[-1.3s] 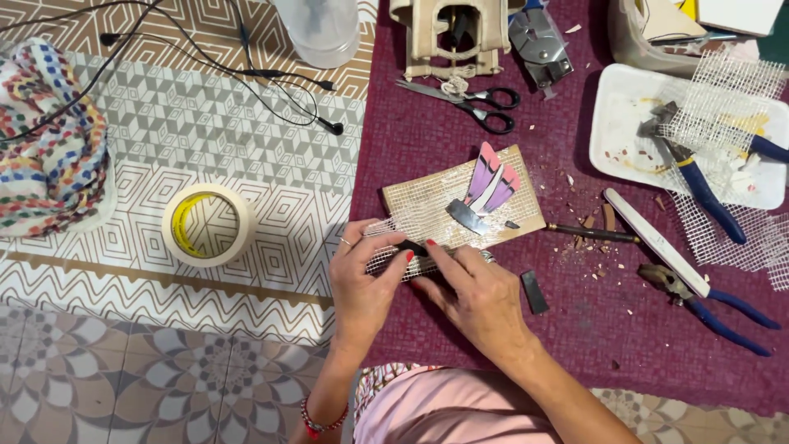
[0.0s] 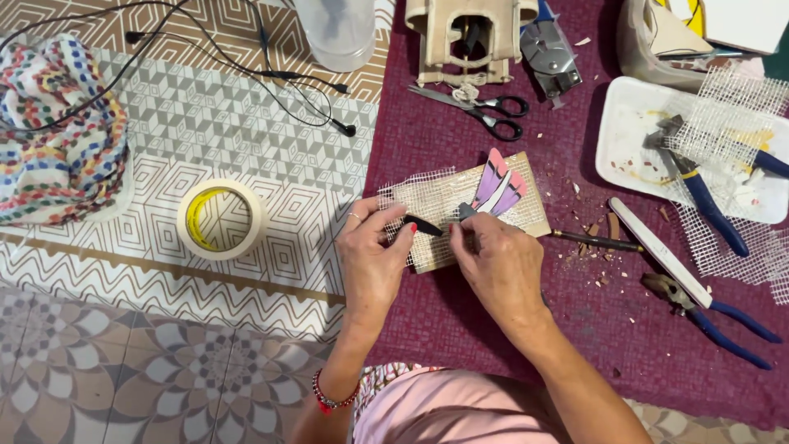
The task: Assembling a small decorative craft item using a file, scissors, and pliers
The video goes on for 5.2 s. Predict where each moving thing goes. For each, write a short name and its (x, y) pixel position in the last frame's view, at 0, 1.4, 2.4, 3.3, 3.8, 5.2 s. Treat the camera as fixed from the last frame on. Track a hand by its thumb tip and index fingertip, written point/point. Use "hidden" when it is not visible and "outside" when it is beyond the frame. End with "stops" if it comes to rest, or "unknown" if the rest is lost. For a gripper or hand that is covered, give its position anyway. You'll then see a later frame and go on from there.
white mesh square: (422, 210) (415, 216) (413, 217) (449, 209) stops
long tapered black tile piece: (423, 226) (418, 242) (406, 226) (431, 224) (433, 227) hidden
left hand: (411, 227)/(403, 208) (405, 228)/(421, 233) (401, 230)/(370, 188) (419, 225)/(415, 210) (420, 228)/(431, 222) (455, 253)/(478, 242)
right hand: (456, 227)/(465, 230) (464, 264)/(464, 200) (440, 261)/(444, 219) (468, 229)/(484, 206) (470, 227)/(491, 199) (498, 256)/(519, 205)

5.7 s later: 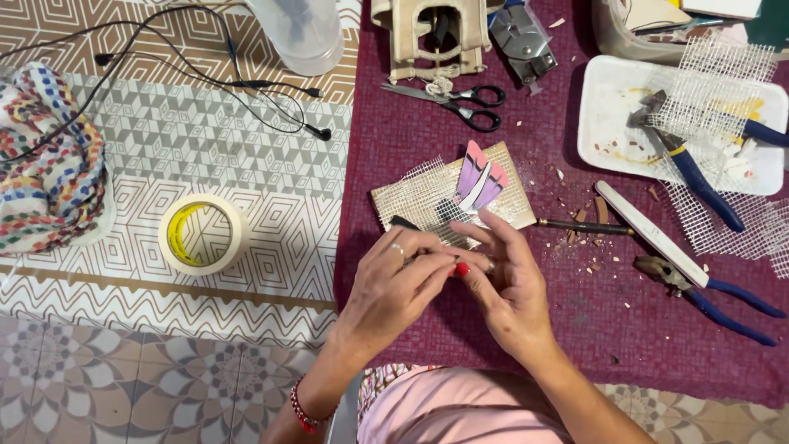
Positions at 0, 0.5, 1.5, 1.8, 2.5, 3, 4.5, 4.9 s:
small black tile chip: hidden hidden hidden hidden (409, 251) (388, 212) hidden (396, 213)
left hand: (450, 258)/(454, 258) (448, 295)/(455, 294) (444, 276)/(443, 271) (426, 272)/(411, 266) (407, 261)/(386, 239) (386, 212)/(385, 194) (388, 210)/(395, 217) (386, 215)/(395, 215)
right hand: (465, 268)/(483, 212) (566, 251)/(567, 235) (472, 306)/(464, 281) (441, 288)/(436, 261) (415, 259)/(432, 205) (415, 243)/(413, 237) (419, 243)/(414, 240) (467, 234)/(462, 228)

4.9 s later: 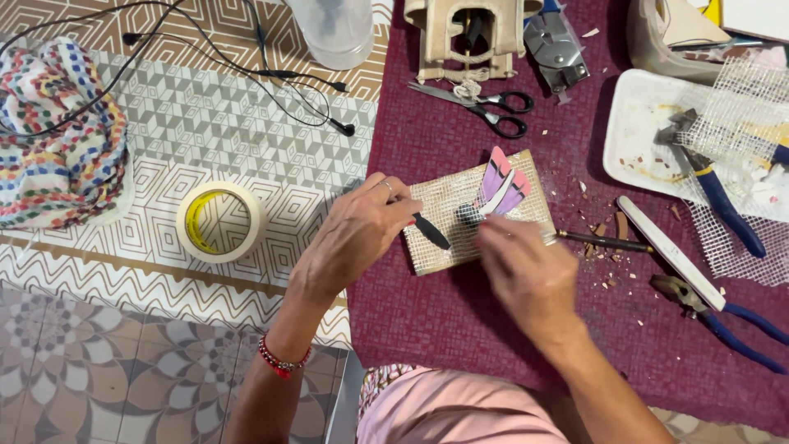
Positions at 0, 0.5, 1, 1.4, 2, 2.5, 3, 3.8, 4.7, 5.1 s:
small black tile chip: (417, 217) (417, 216) (417, 216) (417, 216) (417, 216) (417, 216) (417, 216) (417, 214) (414, 210) (408, 199)
tiny pointed black tile shard: (522, 231) (522, 232) (497, 240) (456, 252) (455, 253) (456, 253) (456, 253) (454, 251) (452, 248) (445, 241)
left hand: (407, 219)/(415, 219) (413, 259)/(417, 220) (426, 270)/(420, 230) (425, 269)/(425, 232) (425, 269)/(430, 234) (396, 205)/(400, 190) (407, 201)/(406, 195) (412, 201)/(405, 208) (407, 200)/(407, 201) (394, 186)/(398, 188)
right hand: (487, 243)/(483, 237) (541, 239)/(544, 227) (509, 254)/(506, 247) (460, 259)/(462, 256) (460, 258)/(462, 256) (499, 259)/(505, 241) (492, 258)/(505, 236) (488, 255)/(498, 239) (489, 242)/(492, 237) (486, 230)/(487, 225)

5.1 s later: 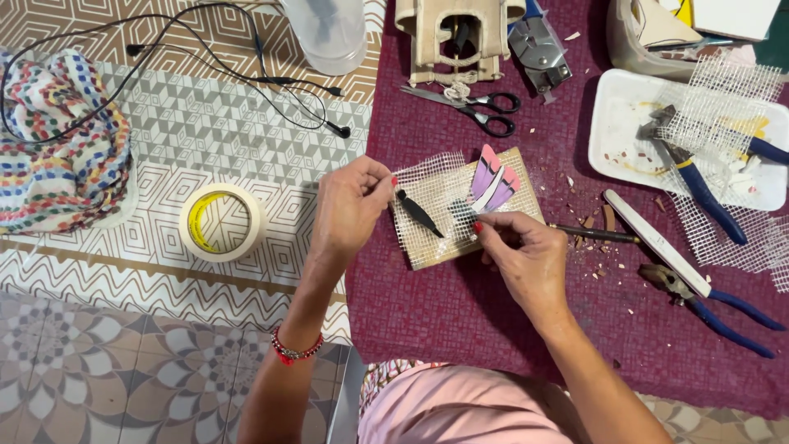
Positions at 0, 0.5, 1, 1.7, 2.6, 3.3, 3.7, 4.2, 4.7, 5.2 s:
white mesh square: (434, 200) (413, 131) (407, 130) (408, 124) (408, 124) (416, 132) stops
long tapered black tile piece: (419, 215) (396, 140) (397, 142) (395, 140) (395, 139) (400, 143) stops
small black tile chip: (402, 195) (380, 124) (377, 124) hidden hidden (382, 130) stops
tiny pointed black tile shard: (439, 234) (415, 158) (418, 159) hidden hidden (420, 159) stops
left hand: (389, 183)/(392, 185) (370, 109)/(371, 113) (366, 114)/(369, 109) (376, 132)/(383, 134) (375, 130)/(386, 128) (369, 126)/(384, 112) (407, 171)/(415, 152) (513, 259)/(531, 241) (533, 293)/(550, 278) (539, 296)/(557, 276)
right hand: (478, 223)/(479, 218) (452, 150)/(447, 141) (447, 148)/(445, 143) (412, 158)/(410, 142) (407, 156)/(403, 143) (492, 102)/(488, 90) (567, 197)/(563, 186) (618, 275)/(618, 262) (695, 274)/(696, 263) (672, 257)/(676, 242)

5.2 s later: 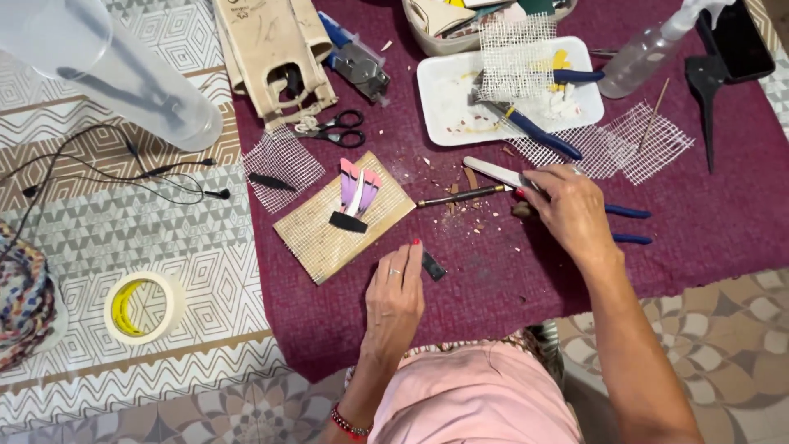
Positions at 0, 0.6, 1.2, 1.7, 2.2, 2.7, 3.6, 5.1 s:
rectangular black tile strip: (433, 265) (436, 275) (404, 269) (390, 269) (397, 254) (425, 241) (428, 238) (332, 204)
white nail file: (512, 178) (547, 179) (530, 170) (505, 169) stops
blue-handled pliers: (614, 224) (614, 224) (614, 224) (614, 224) (583, 229) (512, 226) (477, 187) (477, 187)
left hand: (415, 267)/(419, 245) (451, 281)/(423, 243) (413, 275)/(367, 249) (398, 264)/(369, 249) (397, 259)/(387, 242) (422, 240)/(418, 228) (418, 240)/(411, 236) (311, 202)/(312, 191)
right hand: (527, 193)/(526, 180) (511, 189)/(505, 181) (467, 183)/(458, 169) (486, 200)/(475, 185) (602, 275)/(592, 207) (541, 257)/(526, 201) (570, 169)/(577, 89) (572, 145)/(568, 52)

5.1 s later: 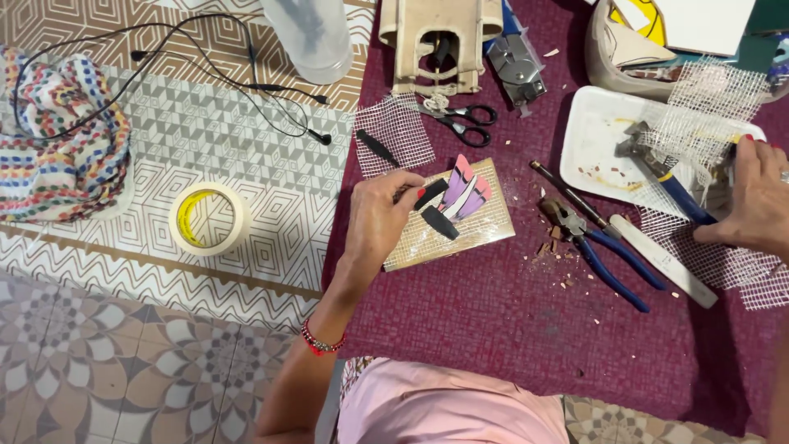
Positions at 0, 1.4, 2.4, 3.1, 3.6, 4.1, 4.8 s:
rectangular black tile strip: (429, 194) (429, 192) (429, 191) (430, 191) (431, 191) (477, 174) (500, 208)
blue and yellow tile nippers: (676, 173) (677, 181) (710, 189) (704, 193) (676, 196) (585, 242) (532, 256)
left hand: (418, 188)/(424, 177) (412, 203)/(413, 174) (411, 203)/(413, 177) (420, 201)/(415, 174) (433, 199)/(424, 174) (483, 192)/(459, 149) (512, 222)/(508, 203)
right hand: (696, 235)/(747, 138) (695, 227)/(739, 186) (702, 247)/(745, 217) (695, 249)/(732, 220) (675, 251)/(705, 218) (578, 298)/(576, 272) (543, 317)/(541, 268)

